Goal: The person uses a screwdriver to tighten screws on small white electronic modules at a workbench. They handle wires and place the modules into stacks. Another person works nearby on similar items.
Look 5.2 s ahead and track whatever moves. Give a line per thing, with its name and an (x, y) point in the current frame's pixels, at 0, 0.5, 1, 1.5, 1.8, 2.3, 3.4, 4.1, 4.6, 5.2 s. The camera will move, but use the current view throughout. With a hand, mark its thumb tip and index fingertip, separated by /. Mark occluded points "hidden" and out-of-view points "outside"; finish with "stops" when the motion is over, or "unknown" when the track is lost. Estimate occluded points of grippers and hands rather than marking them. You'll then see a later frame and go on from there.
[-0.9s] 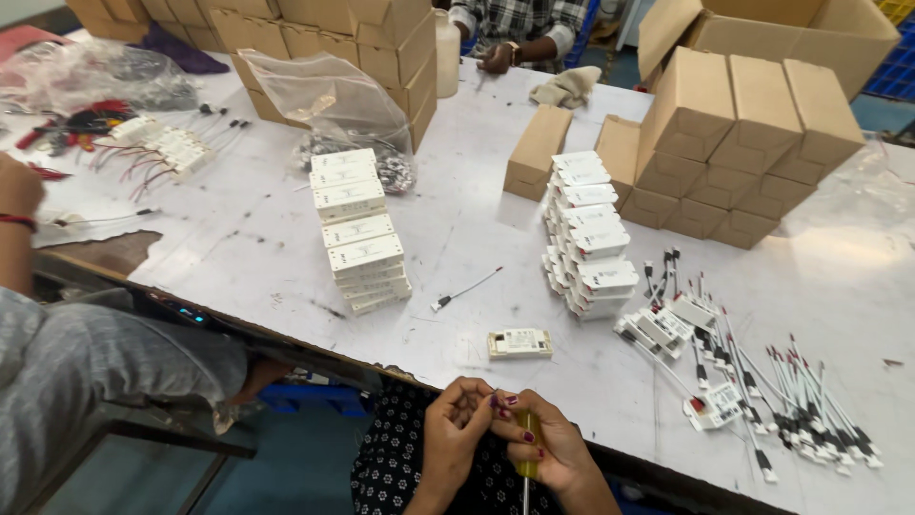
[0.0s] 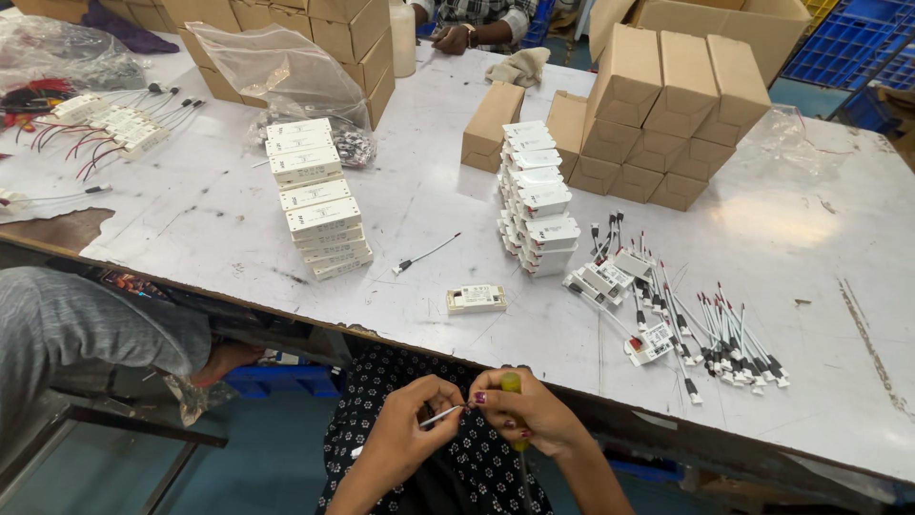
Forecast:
screwdriver with yellow-green handle: (516, 426) (517, 363) (494, 285) (546, 254) (519, 244) (503, 247) (514, 240) (510, 251) (495, 251) (499, 245)
short white wire with connector: (433, 419) (459, 338) (417, 314) (427, 326) (425, 326) (419, 330) (420, 324) (425, 332) (425, 333) (429, 339)
left hand: (459, 416)/(456, 409) (467, 339)/(469, 335) (438, 294)/(437, 291) (455, 311)/(452, 309) (456, 313)/(453, 311) (455, 313)/(451, 310) (460, 307)/(456, 306) stops
right hand: (481, 390)/(480, 400) (479, 335)/(480, 339) (471, 290)/(469, 266) (531, 229)/(517, 232) (522, 210)/(521, 238) (500, 217)/(506, 243) (512, 209)/(524, 235) (510, 220)/(519, 245) (485, 224)/(495, 247) (489, 211)/(501, 238)

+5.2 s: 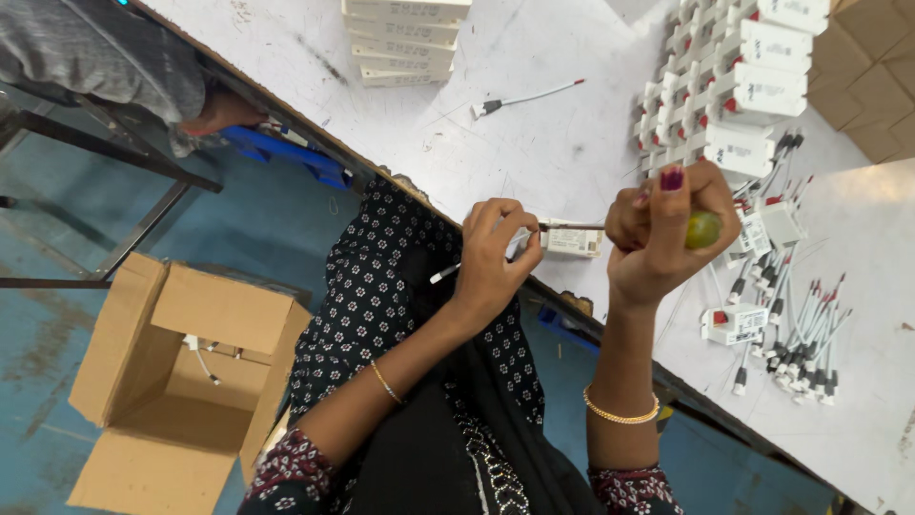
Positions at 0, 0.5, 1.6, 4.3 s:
screwdriver with yellow-green handle: (658, 229) (659, 228) (677, 240) (635, 260)
short white wire with connector: (482, 256) (486, 256) (489, 261) (465, 242)
right hand: (677, 172)/(663, 215) (675, 174)/(666, 216) (674, 218)/(739, 202) (708, 248)/(695, 261)

